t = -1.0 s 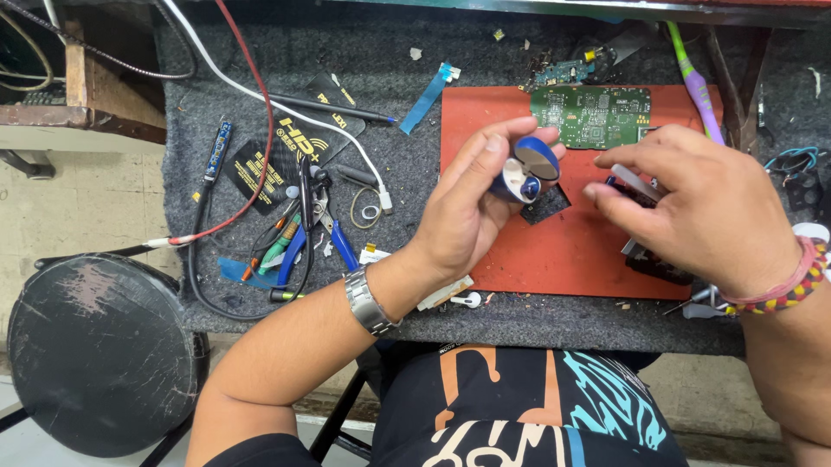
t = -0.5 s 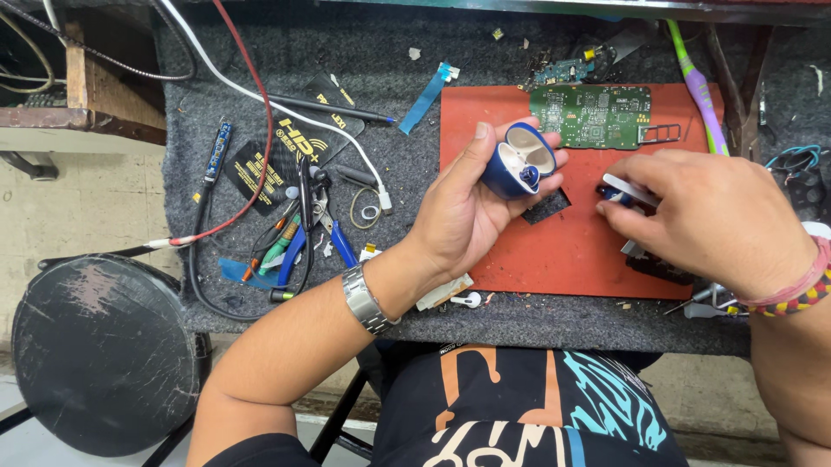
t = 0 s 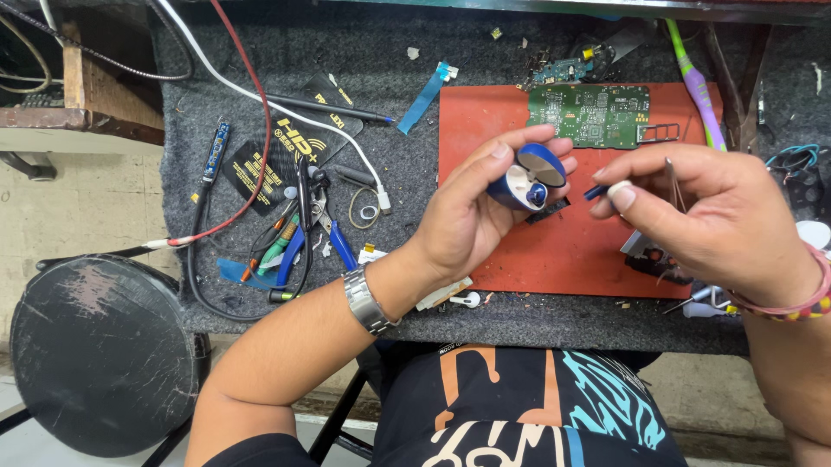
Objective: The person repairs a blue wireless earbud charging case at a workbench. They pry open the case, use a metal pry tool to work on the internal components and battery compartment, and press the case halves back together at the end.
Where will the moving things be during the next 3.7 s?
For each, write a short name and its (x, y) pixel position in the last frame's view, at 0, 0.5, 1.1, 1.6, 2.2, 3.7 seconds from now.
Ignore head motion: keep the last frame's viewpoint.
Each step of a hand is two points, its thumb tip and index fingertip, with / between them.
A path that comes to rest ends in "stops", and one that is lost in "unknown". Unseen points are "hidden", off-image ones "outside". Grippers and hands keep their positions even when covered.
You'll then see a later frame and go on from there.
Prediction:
blue and white earbud: (599, 192) (563, 202) (555, 202) (541, 201) (540, 206) (543, 198)
metal tweezers: (675, 187) (628, 203) (617, 216) (593, 226) (603, 228) (607, 211)
left hand: (500, 146)/(549, 128) (513, 165)/(547, 130) stops
right hand: (620, 196)/(602, 175) (577, 219)/(562, 185) (561, 218)/(560, 182) (544, 219)/(548, 179) (547, 217)/(555, 186) (550, 212)/(553, 179)

